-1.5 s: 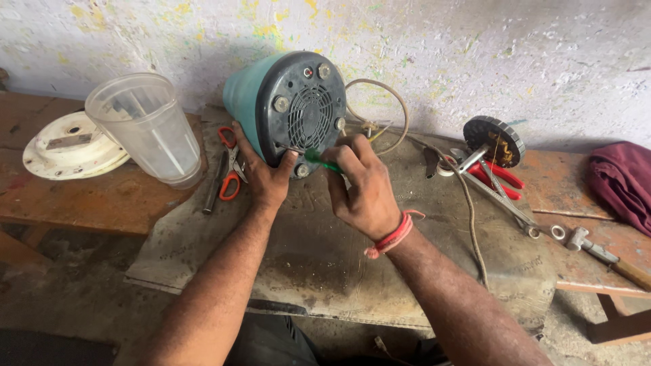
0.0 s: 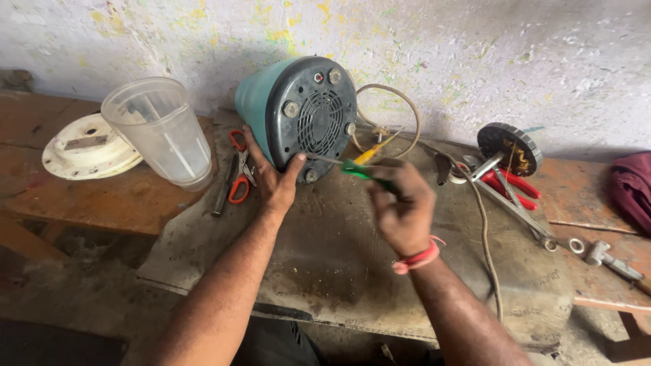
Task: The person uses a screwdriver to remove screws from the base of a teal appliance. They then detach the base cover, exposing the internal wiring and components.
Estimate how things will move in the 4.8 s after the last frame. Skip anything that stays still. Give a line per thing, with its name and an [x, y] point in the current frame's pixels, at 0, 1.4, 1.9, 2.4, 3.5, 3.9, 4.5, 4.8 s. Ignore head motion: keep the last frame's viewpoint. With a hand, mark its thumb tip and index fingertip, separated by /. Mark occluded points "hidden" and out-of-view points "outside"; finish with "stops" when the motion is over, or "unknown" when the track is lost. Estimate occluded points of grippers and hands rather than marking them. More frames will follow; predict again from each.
green-handled screwdriver: [353, 169] [351, 176] [328, 168] [328, 165] [314, 165] [317, 162] [323, 160] [318, 163]
right hand: [373, 184]/[373, 175] [361, 191]/[370, 184] [339, 186]/[340, 169] [335, 178]/[342, 158] [330, 178]/[322, 159] [336, 174]/[328, 164] [328, 170]/[318, 147] [324, 184]/[311, 155]

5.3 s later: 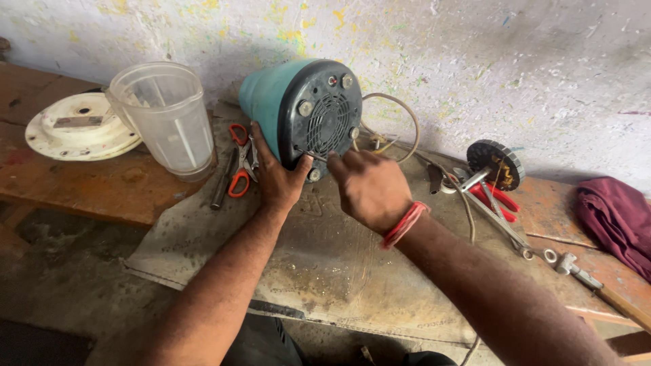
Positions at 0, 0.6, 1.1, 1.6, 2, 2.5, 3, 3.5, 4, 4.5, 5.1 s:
green-handled screwdriver: [325, 160] [336, 164] [335, 163] [338, 160] [339, 162] [340, 164] [335, 168] [337, 166] [345, 164] [346, 163] [352, 163]
left hand: [314, 154]/[254, 123] [313, 155]/[253, 124] [312, 154]/[252, 123] [316, 155]/[258, 124] [316, 158]/[316, 138] [310, 153]/[310, 142] [308, 153]/[280, 124] [319, 158]/[279, 122] [317, 157]/[279, 121] stops
right hand: [339, 181]/[334, 158] [337, 167]/[334, 152] [332, 168]/[331, 150] [337, 168]/[338, 162] [349, 171]/[347, 168] [353, 176]/[354, 165] [351, 185]/[345, 178] [349, 186]/[342, 175] [358, 180]/[348, 170] [357, 186]/[349, 175] [342, 184]/[355, 163]

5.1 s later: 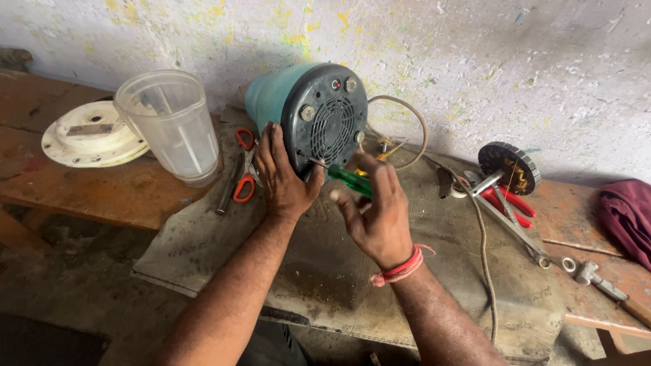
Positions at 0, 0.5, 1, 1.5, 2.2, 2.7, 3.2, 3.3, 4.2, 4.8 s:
teal appliance body: [274, 103] [276, 103] [276, 114] [282, 120] [291, 123] [275, 117] [282, 107] [282, 105] [299, 109] [274, 101]
black vented base cover: [329, 123] [331, 125] [328, 125] [327, 133] [323, 140] [328, 137] [324, 137] [324, 137] [330, 132] [308, 123]
green-handled screwdriver: [340, 174] [399, 175] [388, 179] [388, 179] [388, 179] [397, 190] [410, 182] [411, 178] [396, 166] [393, 168]
left hand: [321, 162]/[274, 126] [318, 162]/[276, 126] [299, 50]/[311, 57] [298, 61]/[312, 59] [319, 71]/[325, 70] [295, 74]/[309, 69] [290, 76]/[304, 69] [292, 77]/[304, 70] [322, 128]/[299, 72] [292, 106]/[272, 68]
right hand: [341, 190]/[354, 169] [410, 188]/[415, 184] [372, 168]/[385, 143] [325, 90]/[314, 61] [344, 112]/[337, 79] [379, 194]/[395, 186] [393, 164]/[389, 167] [390, 163]/[386, 165] [378, 177]/[382, 165] [376, 177]/[376, 162]

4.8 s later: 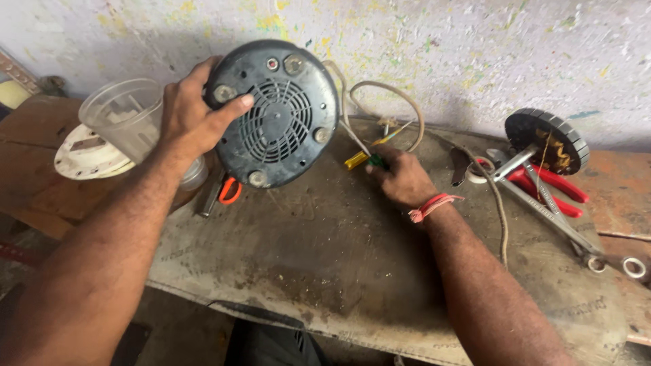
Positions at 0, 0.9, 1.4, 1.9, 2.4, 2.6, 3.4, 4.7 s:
teal appliance body: [229, 97] [244, 103] [267, 105] [258, 115] [265, 125] [268, 125] [261, 125] [261, 123]
black vented base cover: [274, 116] [289, 125] [312, 118] [314, 113] [323, 113] [322, 113] [314, 115] [316, 112]
green-handled screwdriver: [373, 159] [373, 157] [392, 148] [372, 151] [341, 161] [324, 158] [278, 164] [302, 152]
left hand: [248, 100]/[225, 61] [273, 124]/[261, 40] [308, 99]/[283, 40] [302, 75]/[284, 38] [316, 72]/[299, 44] stops
right hand: [370, 168]/[373, 149] [380, 170]/[375, 143] [398, 159]/[402, 133] [389, 165]/[378, 143] [366, 173]/[355, 151] [358, 168]/[340, 153] [334, 171]/[315, 161] [334, 158]/[340, 153]

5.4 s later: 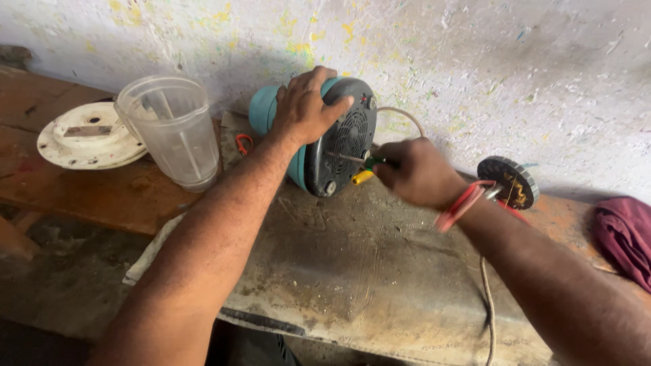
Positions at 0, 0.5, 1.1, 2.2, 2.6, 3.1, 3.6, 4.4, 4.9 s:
teal appliance body: [292, 137] [291, 137] [291, 138] [302, 137] [303, 135] [301, 145] [300, 133] [294, 138] [310, 124]
black vented base cover: [344, 136] [343, 137] [342, 137] [347, 141] [347, 149] [346, 170] [334, 158] [331, 160] [373, 194]
green-handled screwdriver: [370, 163] [369, 168] [369, 169] [401, 228] [408, 235] stops
left hand: [350, 103]/[333, 77] [349, 103]/[333, 78] [347, 105]/[331, 79] [320, 83]/[328, 80] [310, 83]/[321, 77] [307, 91]/[314, 85] [301, 89]/[314, 80] [295, 92]/[307, 78] [325, 158]/[289, 115]
right hand: [377, 170]/[374, 162] [372, 172]/[373, 174] [372, 175]/[370, 169] [397, 220]/[400, 206] [297, 43]/[302, 22] [303, 59]/[306, 39] [328, 134]/[338, 105] [316, 102]/[330, 111] [392, 217]/[399, 185]

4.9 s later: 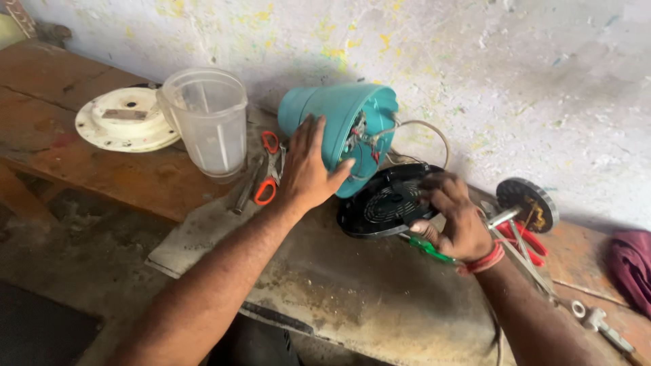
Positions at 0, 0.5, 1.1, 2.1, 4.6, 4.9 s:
black vented base cover: [392, 201] [406, 201] [397, 221] [390, 223] stops
left hand: [349, 161]/[319, 116] [336, 178]/[299, 132] [319, 184]/[287, 139] [316, 195]/[280, 155] [246, 291]/[239, 275] [268, 293]/[265, 276]
right hand: [412, 227]/[421, 195] [450, 196]/[437, 196] [445, 223]/[442, 199] [460, 216]/[459, 212] [449, 219]/[447, 210] [446, 222]/[446, 211]

